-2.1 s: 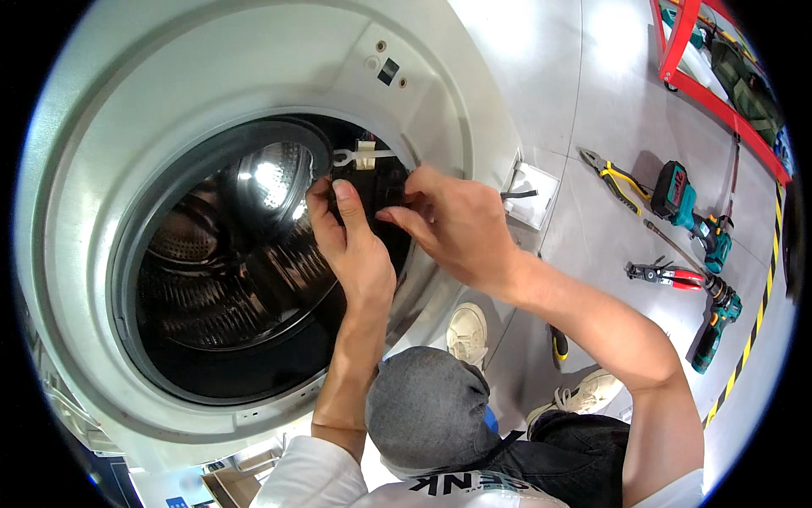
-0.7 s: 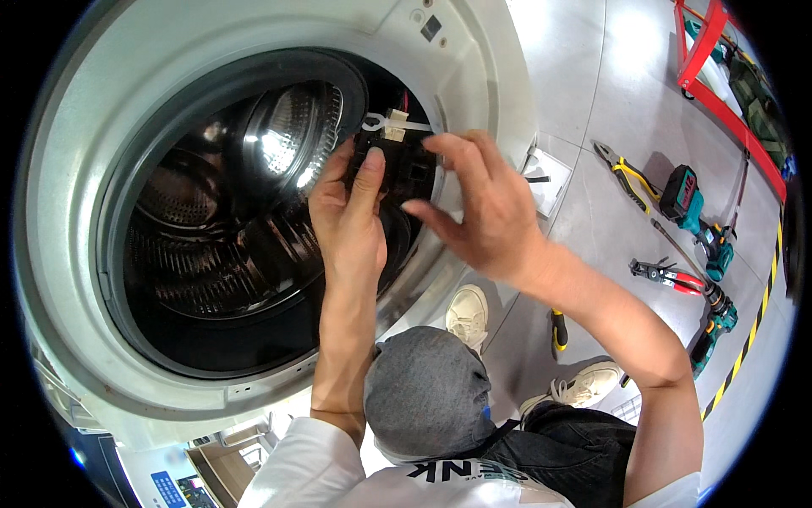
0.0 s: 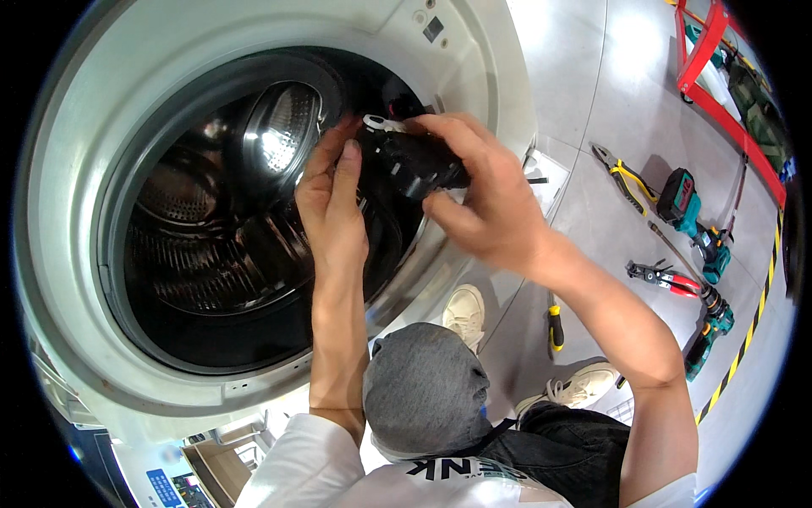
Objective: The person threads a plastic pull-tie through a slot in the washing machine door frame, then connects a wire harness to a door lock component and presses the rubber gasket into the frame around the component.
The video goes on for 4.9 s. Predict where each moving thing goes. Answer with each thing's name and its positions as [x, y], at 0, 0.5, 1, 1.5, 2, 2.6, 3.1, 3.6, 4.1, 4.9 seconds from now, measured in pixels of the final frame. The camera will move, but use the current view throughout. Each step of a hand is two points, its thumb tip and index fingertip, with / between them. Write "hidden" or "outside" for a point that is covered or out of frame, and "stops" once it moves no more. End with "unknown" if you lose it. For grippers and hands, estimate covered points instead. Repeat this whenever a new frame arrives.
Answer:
black door lock with wire connector: [415, 163] [441, 150] [399, 179] [361, 171] [373, 172] [394, 167] [396, 176] [391, 182] [393, 178] [410, 182]
white plastic pull-tie with loop: [386, 124] [387, 125] [378, 137] [373, 133] [380, 130] [386, 133] [386, 142] [387, 147] [392, 142] [402, 143]
left hand: [350, 143]/[351, 119] [392, 151]/[389, 115] [377, 156]/[381, 122] [341, 146]/[349, 116] [345, 141]/[352, 117] [353, 159]/[356, 135] [372, 154]/[364, 142] [367, 155]/[358, 145] [368, 146]/[364, 135] [373, 134]/[377, 130]
right hand: [437, 187]/[423, 128] [449, 178]/[436, 124] [417, 203]/[406, 143] [451, 201]/[447, 169] [403, 205]/[405, 193] [424, 180]/[420, 158] [434, 177]/[430, 150] [440, 182]/[443, 166] [442, 195]/[441, 160] [440, 208]/[445, 160]

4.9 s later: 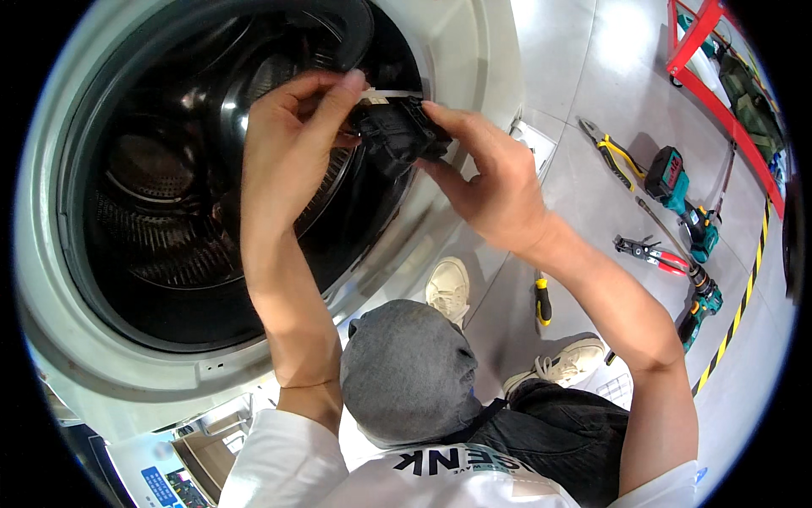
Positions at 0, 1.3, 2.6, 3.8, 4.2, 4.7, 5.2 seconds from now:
black door lock with wire connector: [396, 135] [399, 145] [376, 153] [394, 145] [384, 138] [377, 135] [371, 118]
white plastic pull-tie with loop: [388, 94] [392, 100] [395, 104] [372, 87] [368, 93] [357, 97] [346, 78]
gray rubber door gasket: [178, 15] [178, 15] [178, 15] [178, 15] [178, 15] [198, 32] [169, 61]
left hand: [359, 82]/[362, 83] [362, 113]/[372, 90] [347, 117]/[345, 105] [367, 92]/[361, 79] [352, 74]/[329, 80] [329, 73]/[307, 78] [276, 80]/[272, 103]
right hand: [428, 164]/[434, 111] [440, 155]/[437, 120] [441, 109]/[434, 74] [394, 179]/[392, 77] [397, 167]/[382, 74] [405, 161]/[375, 81] [394, 139]/[364, 69]

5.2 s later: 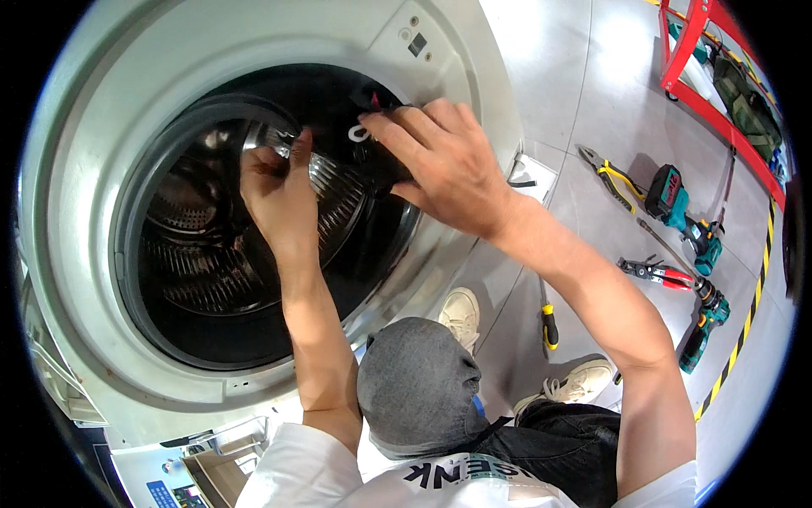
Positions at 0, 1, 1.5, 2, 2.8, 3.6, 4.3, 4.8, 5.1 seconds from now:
black door lock with wire connector: [382, 169] [377, 166] [382, 155] [389, 141] [377, 147] [379, 146] [386, 165] [396, 171] [394, 165]
white plastic pull-tie with loop: [359, 133] [356, 111] [385, 115] [385, 101] [380, 104] [379, 104] [383, 130] [391, 138] [389, 133]
gray rubber door gasket: [200, 114] [240, 88] stops
left hand: [297, 132]/[294, 153] [354, 116]/[353, 107] [346, 109]/[351, 102] [353, 94]/[358, 86] [347, 100]/[350, 88] [345, 100]/[349, 90] [350, 136]/[351, 130] [362, 146]/[355, 144] [361, 146]/[355, 145]
right hand: [403, 186]/[373, 127] [388, 153]/[385, 107] [420, 220]/[433, 193] [398, 184]/[428, 168] [393, 188]/[416, 172] [391, 196]/[415, 174] [403, 198]/[431, 178] [418, 198]/[442, 189] [418, 198]/[442, 179]

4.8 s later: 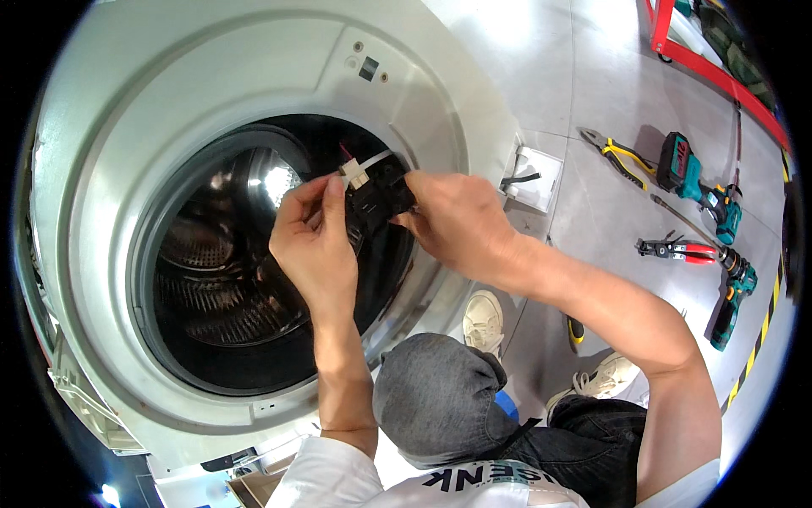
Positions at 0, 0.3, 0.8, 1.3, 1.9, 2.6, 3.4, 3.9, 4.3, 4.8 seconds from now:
black door lock with wire connector: [377, 196] [374, 190] [379, 189] [373, 192] [377, 198] [361, 210] [342, 208] [314, 199] [314, 189] [312, 200]
white plastic pull-tie with loop: [364, 165] [361, 161] [362, 161] [363, 162] [366, 163] [353, 166] [341, 163] [347, 148] stops
left hand: [336, 179]/[332, 178] [335, 179]/[332, 179] [331, 179]/[328, 181] [329, 177]/[325, 176] [337, 170]/[327, 164] [343, 193]/[325, 156] [331, 206]/[312, 178] [304, 156]/[302, 145] [303, 141]/[295, 144] [297, 138]/[295, 141]
right hand: [405, 217]/[426, 204] [407, 216]/[426, 194] [410, 209]/[427, 188] [404, 217]/[422, 193] [398, 228]/[401, 171] [387, 171]/[380, 152] [380, 162]/[363, 154] [385, 154]/[374, 149] [380, 161]/[372, 143] [340, 229]/[330, 136]

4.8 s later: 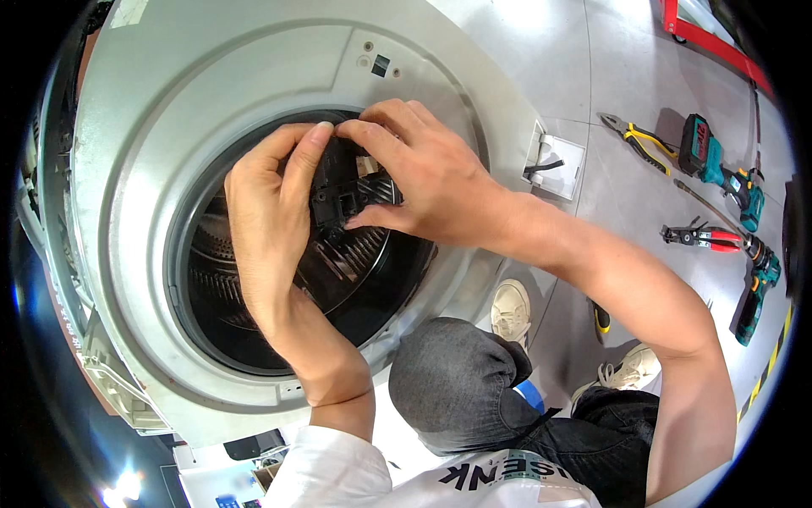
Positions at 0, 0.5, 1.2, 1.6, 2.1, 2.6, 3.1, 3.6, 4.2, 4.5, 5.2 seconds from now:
black door lock with wire connector: [336, 188] [340, 173] [350, 177] [352, 169] [352, 166] [352, 153] [347, 133] hidden hidden hidden hidden
gray rubber door gasket: [218, 169] [218, 169] [218, 169] [221, 171] [207, 183] [215, 179] [230, 160] [247, 153] [252, 153] [263, 141] [263, 143]
left hand: [320, 132]/[319, 136] [297, 188]/[299, 167] [367, 176]/[341, 160] [348, 186]/[326, 178] [318, 195]/[326, 158] [338, 165]/[347, 149] [328, 134]/[333, 115] [309, 129]/[341, 93] [312, 120]/[335, 90] [325, 118]/[346, 86] [320, 122]/[336, 89]
right hand: [364, 215]/[349, 129] [360, 214]/[369, 126] [370, 218]/[380, 134] [366, 205]/[378, 132] [369, 203]/[380, 134] [378, 195]/[388, 131] [419, 163]/[424, 117] [421, 164]/[421, 116] [424, 166]/[424, 124] [427, 167]/[424, 130] [429, 166]/[425, 133]

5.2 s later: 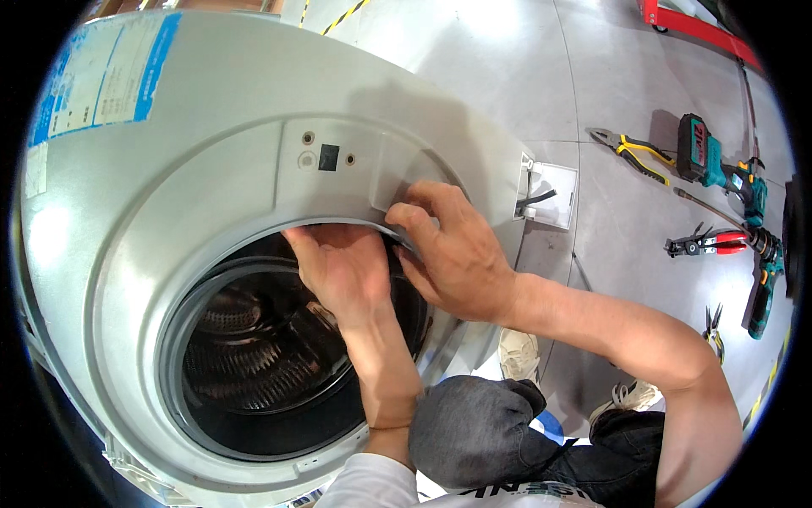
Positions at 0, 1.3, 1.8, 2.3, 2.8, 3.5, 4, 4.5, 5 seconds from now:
left hand: [281, 218]/[294, 172] [289, 211]/[292, 171] [307, 184]/[302, 157] [298, 195]/[300, 160] [310, 183]/[287, 155] [326, 186]/[307, 167] [331, 177]/[308, 166] [321, 180]/[298, 167] [318, 183]/[306, 171]
right hand: [409, 247]/[400, 214] [414, 252]/[405, 221] [414, 252]/[406, 223] stops

